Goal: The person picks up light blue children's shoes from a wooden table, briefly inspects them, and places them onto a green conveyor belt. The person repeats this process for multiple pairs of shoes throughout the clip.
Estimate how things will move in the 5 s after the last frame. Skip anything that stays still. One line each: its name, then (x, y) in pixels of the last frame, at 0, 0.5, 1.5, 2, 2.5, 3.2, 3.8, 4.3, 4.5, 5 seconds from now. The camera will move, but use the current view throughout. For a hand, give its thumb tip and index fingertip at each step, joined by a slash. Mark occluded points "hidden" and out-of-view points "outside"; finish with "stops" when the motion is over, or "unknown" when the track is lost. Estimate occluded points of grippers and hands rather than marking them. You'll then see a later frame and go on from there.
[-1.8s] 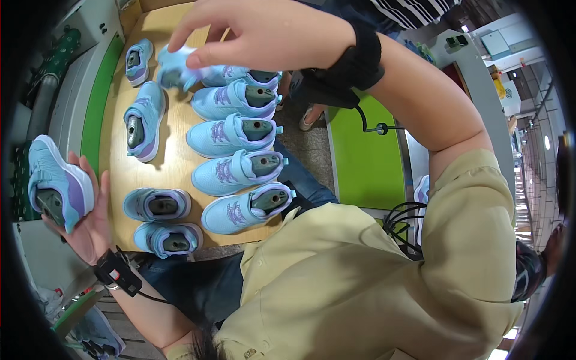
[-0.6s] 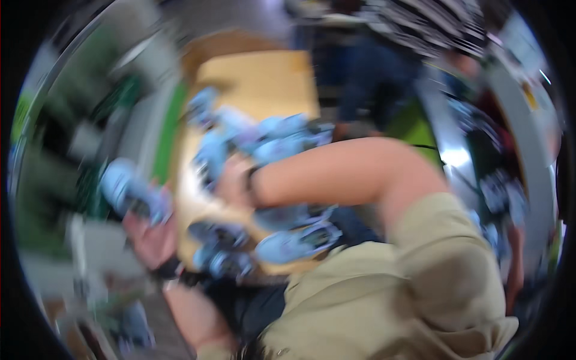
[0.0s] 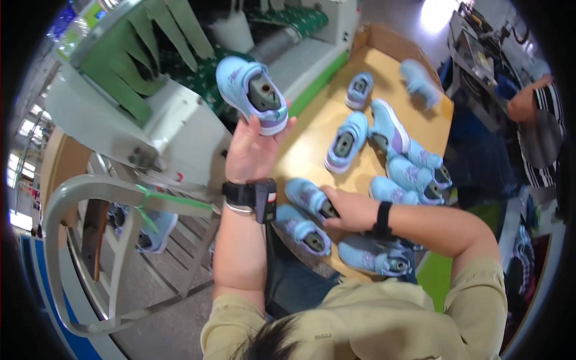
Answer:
light blue children's shoe: (253, 94) (223, 69) (192, 55) (192, 55) (192, 55) (192, 55) (192, 55) (192, 55) (192, 55) hidden
light blue children's shoe: (311, 200) (331, 127) (263, 3) (263, 3) (263, 3) (263, 3) (263, 3) (263, 3) (263, 3) hidden
light blue children's shoe: (359, 91) (359, 91) (359, 91) (359, 91) (359, 91) (316, 107) (202, 71) (187, 60) stops
light blue children's shoe: (302, 230) (302, 230) (302, 230) (302, 230) (302, 230) (302, 230) (303, 223) outside (266, 4) (264, 6)
light blue children's shoe: (419, 83) (419, 83) (383, 88) (446, 93) (383, 123) (388, 119) stops
left hand: (252, 114)/(265, 91) (234, 100)/(249, 89) (255, 116)/(268, 98) (310, 136)/(311, 121) (335, 159)/(326, 144) (310, 135)/(333, 130) (218, 94)/(238, 75) (249, 112)/(263, 95) (263, 114)/(274, 100) (274, 114)/(284, 102)
right hand: (326, 223)/(323, 194) (357, 142)/(355, 108) (378, 102)/(393, 78) (470, 102)/(453, 74) (369, 109)/(376, 83) (341, 118)/(325, 83) (317, 234)/(308, 203) outside (292, 5)/outside (363, 74)/(358, 58)

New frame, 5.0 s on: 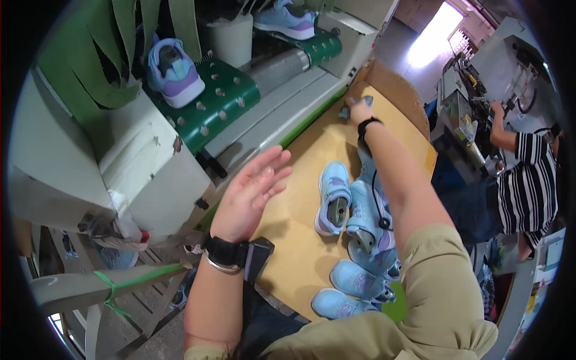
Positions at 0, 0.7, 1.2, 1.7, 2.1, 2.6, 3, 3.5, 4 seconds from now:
light blue children's shoe: (365, 162) (365, 162) (365, 162) (365, 162) (365, 162) (365, 162) (365, 162) (361, 168) (317, 218)
light blue children's shoe: (356, 107) (333, 234) (281, 209) (285, 210) (276, 207) (265, 209) (268, 209) (268, 204) (272, 208)
light blue children's shoe: (365, 216) (365, 216) (365, 216) (365, 216) (359, 214) (347, 192) (301, 228) (299, 236) (299, 236)
light blue children's shoe: (333, 199) (333, 199) (333, 199) (333, 199) (333, 199) (333, 199) (275, 249) (273, 255) (273, 255)
left hand: (267, 167)/(276, 149) (289, 201)/(340, 210) (249, 186)/(274, 190) (257, 185)/(280, 186) (245, 181)/(266, 180) (235, 179)/(258, 175) (238, 180)/(262, 178) (237, 176)/(259, 175) (244, 185)/(266, 183)
right hand: (349, 117)/(347, 99) (451, 233)/(451, 219) (356, 297)/(382, 256) (358, 297)/(384, 257) (347, 251)/(352, 214) (342, 208)/(355, 174) (311, 245)/(304, 204) (350, 188)/(362, 156) (329, 246)/(330, 215)

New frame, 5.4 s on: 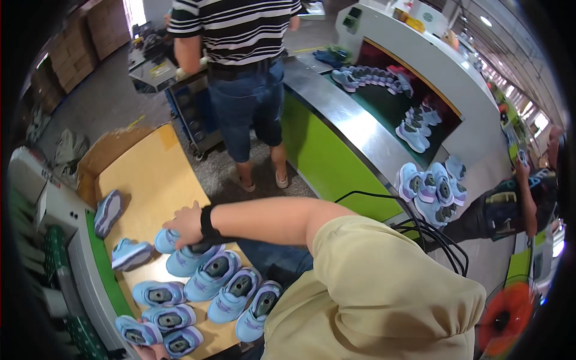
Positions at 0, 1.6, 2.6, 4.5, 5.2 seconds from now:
left hand: (139, 325)/(144, 313) (194, 301)/(201, 290) (130, 339)/(133, 325) unknown
right hand: (179, 253)/(168, 229) (189, 261)/(172, 242) (191, 261)/(176, 240) (193, 262)/(180, 242) (202, 246)/(188, 232)

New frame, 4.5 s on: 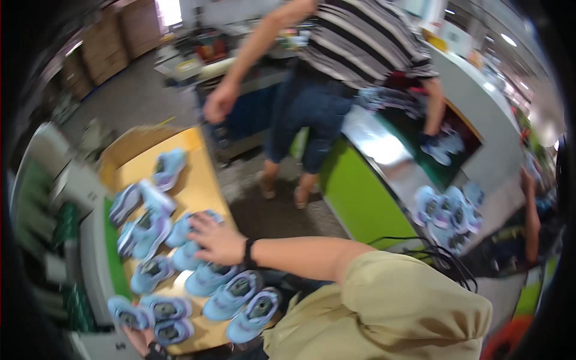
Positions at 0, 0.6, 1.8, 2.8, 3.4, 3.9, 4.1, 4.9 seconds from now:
light blue children's shoe: hidden (132, 306) outside (98, 326) hidden hidden hidden hidden
right hand: (199, 256)/(190, 235) (210, 242)/(199, 227) (208, 228)/(198, 215) (135, 341)/(98, 291) unknown

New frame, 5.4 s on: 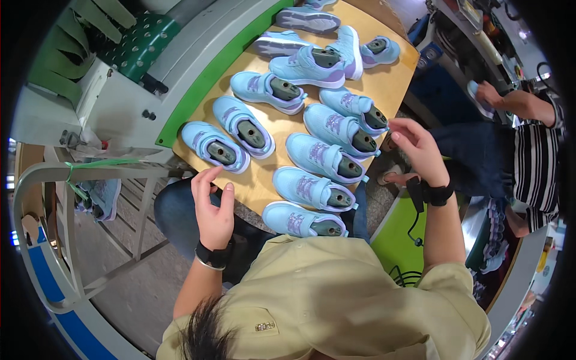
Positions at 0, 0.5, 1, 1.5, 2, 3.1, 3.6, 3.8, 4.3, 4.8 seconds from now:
light blue children's shoe: (340, 130) (340, 130) (340, 130) (342, 132) (317, 90) (125, 26) stops
light blue children's shoe: (354, 109) (354, 109) (354, 109) (354, 109) (388, 80) outside stops
light blue children's shoe: (308, 68) (308, 68) (308, 68) (308, 68) (308, 68) (308, 68) (335, 80) (247, 80) (141, 58) (164, 25)
light blue children's shoe: (379, 51) (379, 51) (379, 51) (379, 51) (379, 51) (379, 51) (379, 51) (379, 51) (378, 81) (392, 33)
left hand: (230, 187)/(224, 171) (247, 194)/(245, 182) (318, 191)/(318, 177) (353, 134)/(347, 116) (291, 60)/(304, 50) (270, 146)/(263, 116) (308, 113)/(288, 97) (220, 94)/(263, 73) (100, 69)/(147, 38) (154, 34)/(190, 21)
right hand: (394, 135)/(390, 125) (384, 147)/(385, 143) (388, 134)/(392, 121) (366, 131)/(373, 108) (412, 98)/(414, 82) (362, 96)/(362, 80) (342, 106)/(351, 84) (335, 77)/(348, 41) (383, 89)/(385, 66) (407, 55)/(416, 36)

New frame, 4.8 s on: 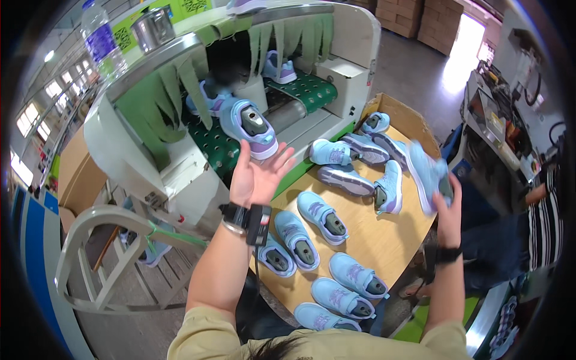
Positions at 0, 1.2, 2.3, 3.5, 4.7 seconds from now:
light blue children's shoe: (248, 126) (211, 99) (211, 99) (211, 99) hidden
light blue children's shoe: (428, 176) (273, 70) (273, 70) (273, 70) hidden
light blue children's shoe: (389, 187) (393, 207) (379, 238) (349, 125) (300, 78)
light blue children's shoe: (358, 275) (358, 275) (358, 275) (220, 135) (219, 118)
light blue children's shoe: hidden hidden hidden (470, 138) (396, 202)
left hand: (244, 141)/(274, 139) (265, 265)/(280, 259) (305, 285)/(314, 276) (208, 150)/(240, 143) (252, 272)/(267, 264)
right hand: (437, 195)/(447, 175) (384, 225)/(405, 204) (376, 271)/(383, 245) (358, 152)/(377, 114) (406, 232)/(411, 214)

